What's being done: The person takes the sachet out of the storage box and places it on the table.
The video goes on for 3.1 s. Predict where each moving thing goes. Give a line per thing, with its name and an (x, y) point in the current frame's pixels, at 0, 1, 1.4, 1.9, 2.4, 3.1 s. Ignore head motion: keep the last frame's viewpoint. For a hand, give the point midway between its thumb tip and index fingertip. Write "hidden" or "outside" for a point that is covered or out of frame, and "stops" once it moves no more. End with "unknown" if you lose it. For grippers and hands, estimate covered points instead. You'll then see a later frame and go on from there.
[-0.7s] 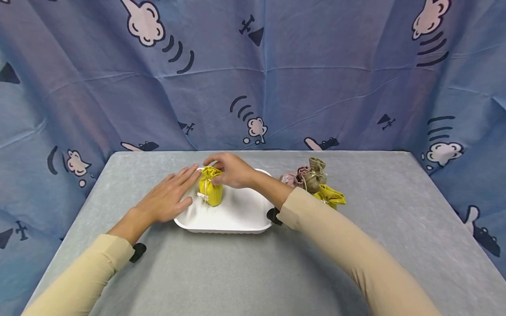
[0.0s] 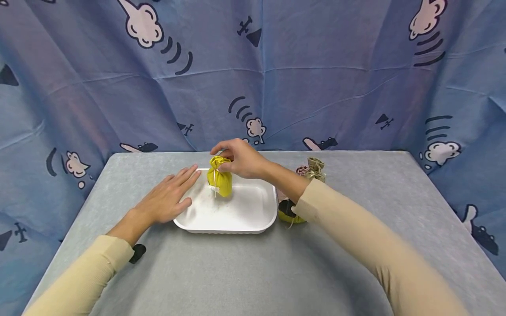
yellow drawstring sachet: (220, 178) (273, 162) (304, 161) (335, 166) (345, 180) (343, 190)
right hand: (223, 164) (281, 145) (316, 138) (350, 142) (359, 160) (355, 172)

